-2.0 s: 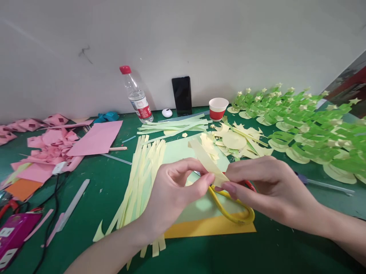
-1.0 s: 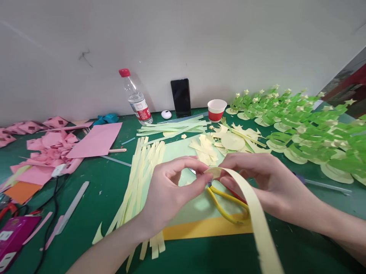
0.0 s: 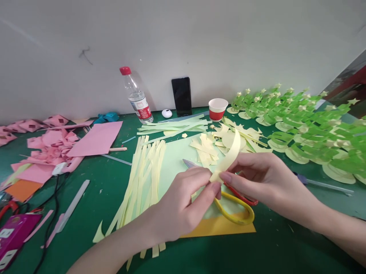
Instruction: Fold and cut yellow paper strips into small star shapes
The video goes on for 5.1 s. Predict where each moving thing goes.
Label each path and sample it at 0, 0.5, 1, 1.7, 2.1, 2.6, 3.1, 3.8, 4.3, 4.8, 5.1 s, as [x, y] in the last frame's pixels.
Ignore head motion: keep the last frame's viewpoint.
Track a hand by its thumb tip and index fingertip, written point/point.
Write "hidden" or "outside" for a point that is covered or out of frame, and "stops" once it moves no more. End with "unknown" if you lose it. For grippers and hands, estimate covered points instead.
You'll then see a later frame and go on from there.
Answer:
yellow paper strip with a folded pentagon end: [226, 162] [227, 161] [224, 162] [209, 205] [200, 150] [201, 164] [200, 164] [199, 163] [248, 203] [240, 178] [228, 162]
left hand: [217, 179]/[215, 206] [214, 178]/[213, 201] [209, 176]/[200, 203] [209, 169]/[199, 194] [212, 171]/[214, 186] [211, 170]/[215, 180] [215, 175]/[218, 180] [213, 175]/[219, 184] [212, 181]/[230, 184] [216, 177]/[223, 182] [216, 178]/[219, 182]
right hand: [216, 181]/[225, 194] [211, 180]/[219, 187] [215, 180]/[216, 192] [223, 176]/[217, 188] [219, 175]/[220, 184] [217, 178]/[219, 189] [216, 183]/[231, 201] [217, 180]/[228, 209] [222, 176]/[244, 208] [218, 175]/[230, 198] [215, 182]/[225, 192]

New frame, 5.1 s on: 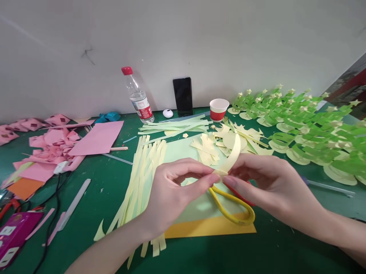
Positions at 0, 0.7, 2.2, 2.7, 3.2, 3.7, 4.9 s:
yellow paper strip with a folded pentagon end: [230, 162] [230, 156] [228, 154] [214, 200] [210, 154] [200, 167] [209, 171]
left hand: [217, 178]/[221, 182] [220, 178]/[219, 175] [217, 172]/[229, 180] [221, 172]/[224, 183] [210, 174]/[220, 181] [211, 170]/[217, 172] [220, 183]/[223, 186]
right hand: [217, 182]/[227, 192] [219, 174]/[224, 181] [220, 172]/[226, 183] [226, 173]/[215, 177] [218, 172]/[219, 182] [222, 172]/[221, 177] [219, 185]/[235, 213]

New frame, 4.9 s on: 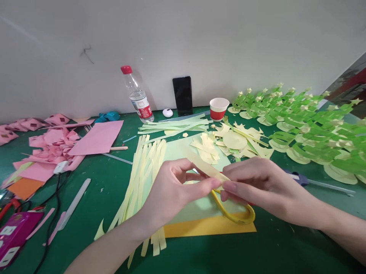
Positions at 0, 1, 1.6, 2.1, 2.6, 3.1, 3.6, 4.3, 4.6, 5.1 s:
yellow paper strip with a folded pentagon end: [209, 170] [228, 162] [230, 167] [234, 181] [221, 183] [214, 161] [212, 174] [213, 171] [213, 174] [218, 173]
left hand: [220, 182]/[223, 186] [217, 178]/[221, 177] [224, 181]/[221, 205] [216, 179]/[216, 211] [215, 173]/[209, 211] [211, 173]/[219, 193] [218, 178]/[229, 184] [218, 174]/[217, 175] [220, 176]/[225, 179] [218, 174]/[226, 176]
right hand: [219, 185]/[236, 213] [216, 184]/[222, 184] [216, 177]/[223, 190] [223, 177]/[215, 181] [227, 174]/[215, 187] [216, 179]/[223, 187] [222, 178]/[228, 189] [226, 171]/[229, 185] [228, 171]/[228, 182] [226, 174]/[229, 186]

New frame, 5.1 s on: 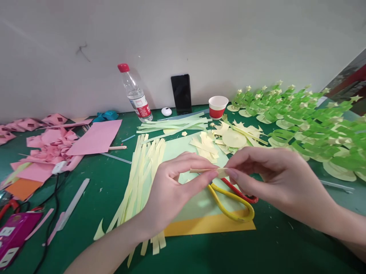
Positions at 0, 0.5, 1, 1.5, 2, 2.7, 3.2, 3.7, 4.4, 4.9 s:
yellow paper strip with a folded pentagon end: [216, 171] [213, 174] [219, 178] [225, 176] [226, 175] [223, 173] [234, 193] [228, 187] [221, 190] [233, 202]
left hand: [216, 172]/[224, 175] [214, 176]/[216, 182] [213, 177]/[225, 185] [212, 178]/[226, 187] [217, 185]/[228, 184] [217, 179]/[216, 181] [234, 189]/[230, 200] [223, 189]/[214, 200] [212, 184]/[204, 210] [221, 198]/[217, 223]
right hand: [225, 172]/[228, 184] [222, 176]/[223, 186] [218, 186]/[232, 199] [219, 175]/[224, 200] [223, 177]/[245, 205] [219, 184]/[250, 207] [227, 196]/[266, 215] [221, 189]/[250, 219] [225, 196]/[221, 187] [229, 179]/[239, 203]

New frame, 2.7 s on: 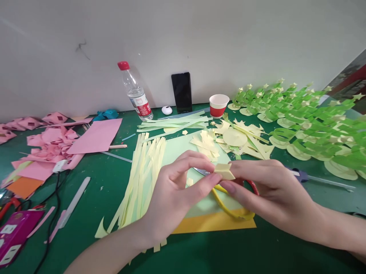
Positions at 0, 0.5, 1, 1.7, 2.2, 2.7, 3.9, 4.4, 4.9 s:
yellow paper strip with a folded pentagon end: [224, 171] [236, 192] [230, 186] [223, 188] [235, 200] [232, 189] [229, 189] [235, 185] [237, 186]
left hand: [219, 177]/[217, 179] [236, 187]/[232, 198] [224, 187]/[215, 198] [213, 182]/[205, 208] [222, 196]/[218, 221] [224, 181]/[225, 195] [230, 190]/[222, 196] [228, 185]/[235, 192] [232, 190]/[240, 200]
right hand: [220, 182]/[252, 205] [229, 195]/[268, 213] [223, 187]/[252, 218] [226, 194]/[222, 185] [231, 178]/[241, 201] [231, 191]/[213, 189] [231, 186]/[217, 194] [235, 177]/[230, 182] [236, 179]/[233, 186]

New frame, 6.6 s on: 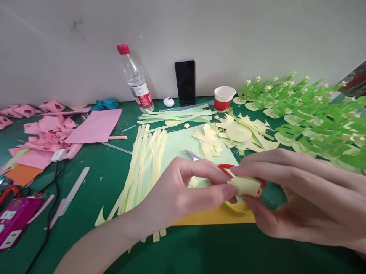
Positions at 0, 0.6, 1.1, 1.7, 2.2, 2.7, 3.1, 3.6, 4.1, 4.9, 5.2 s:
left hand: [236, 190]/[245, 205] [237, 187]/[245, 205] [234, 187]/[243, 203] [231, 185]/[238, 202] [239, 185]/[247, 198] [244, 194]/[244, 199] [239, 187]/[240, 202] [239, 187]/[240, 202] [241, 182]/[250, 207] [229, 174]/[219, 201] [233, 179]/[225, 199]
right hand: [244, 175]/[242, 175] [248, 178]/[239, 183] [250, 172]/[242, 172] [245, 171]/[240, 178] [244, 170]/[241, 180] [246, 171]/[241, 180] [245, 171]/[241, 180] [243, 167]/[243, 180] [245, 170]/[242, 180] [238, 170]/[237, 178] [235, 171]/[235, 179]

